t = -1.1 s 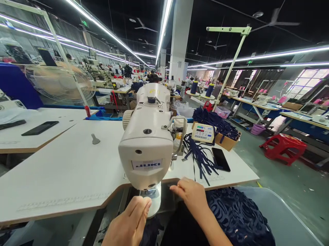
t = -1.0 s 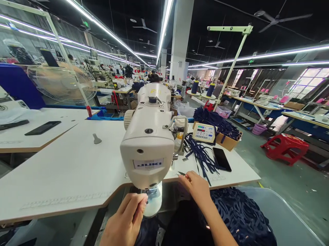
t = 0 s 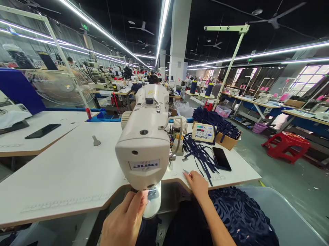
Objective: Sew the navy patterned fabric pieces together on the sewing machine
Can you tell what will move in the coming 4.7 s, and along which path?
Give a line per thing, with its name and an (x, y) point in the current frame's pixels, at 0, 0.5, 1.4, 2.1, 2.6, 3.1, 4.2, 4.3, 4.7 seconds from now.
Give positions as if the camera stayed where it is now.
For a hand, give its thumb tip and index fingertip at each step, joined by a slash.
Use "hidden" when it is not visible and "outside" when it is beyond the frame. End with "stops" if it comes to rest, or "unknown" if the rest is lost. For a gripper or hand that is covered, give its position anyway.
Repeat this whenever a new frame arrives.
right hand: (186, 173)/(190, 179) (186, 173)/(190, 179) (185, 171)/(185, 169) (159, 194)/(157, 197) (153, 218)/(144, 209) (158, 194)/(155, 193) (154, 193)/(154, 195) stops

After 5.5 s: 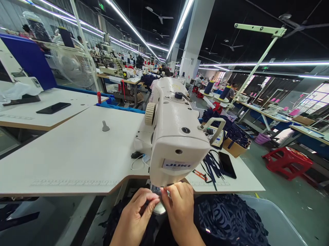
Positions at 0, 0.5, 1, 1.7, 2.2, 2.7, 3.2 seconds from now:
left hand: (158, 201)/(158, 203) (158, 192)/(159, 197) (159, 188)/(159, 191) (108, 214)/(108, 211) (153, 214)/(153, 202) (160, 202)/(151, 195) (163, 230)/(160, 230)
right hand: (165, 188)/(165, 193) (166, 187)/(167, 194) (168, 191)/(166, 190) (177, 190)/(159, 199) (169, 202)/(154, 204) (168, 205)/(163, 213) (183, 203)/(177, 208)

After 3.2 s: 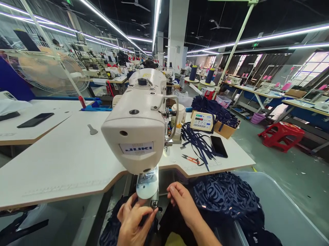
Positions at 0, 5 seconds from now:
metal bobbin case: (154, 204) (93, 170)
left hand: (154, 214)/(151, 214) (94, 171)/(94, 167)
right hand: (170, 187)/(167, 193) (138, 62)/(142, 67)

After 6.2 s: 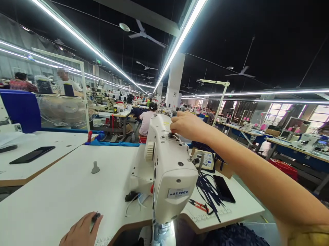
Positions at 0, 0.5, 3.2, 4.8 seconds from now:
metal bobbin case: (95, 218) (95, 219) outside outside
left hand: (101, 220)/(95, 215) (100, 221)/(95, 215) outside outside
right hand: (173, 131)/(176, 135) (172, 129)/(174, 134) outside (205, 202)/(201, 202)

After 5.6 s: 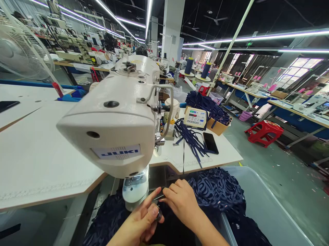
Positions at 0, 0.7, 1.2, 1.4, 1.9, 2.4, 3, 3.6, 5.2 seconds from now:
orange thread snips: (161, 197) (161, 198) (177, 168) (176, 171) (184, 168) stops
metal bobbin case: (158, 215) (154, 215) (155, 218) (154, 214) (154, 213) (155, 215) (152, 220) (153, 220) hidden
left hand: (158, 204)/(158, 189) (153, 207)/(154, 189) (153, 211)/(158, 197) (152, 211)/(155, 195) (154, 215)/(153, 206) (155, 218)/(157, 215) (149, 210)/(156, 214) (149, 211)/(155, 215) unknown
right hand: (162, 197)/(166, 196) (162, 202)/(166, 196) (174, 172)/(177, 169) (173, 175)/(174, 172) (157, 211)/(156, 213) (157, 209)/(160, 218) (157, 218)/(160, 224) (158, 216)/(161, 223) (171, 135)/(174, 131)

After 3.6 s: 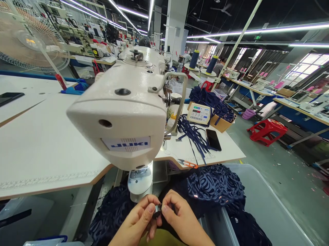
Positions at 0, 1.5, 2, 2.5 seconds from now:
oil bottle with yellow cap: (172, 124) (172, 124) (175, 118) (188, 170)
right hand: (162, 208)/(165, 214) (174, 130)/(178, 126) (168, 122)/(176, 114) (180, 178)/(185, 155)

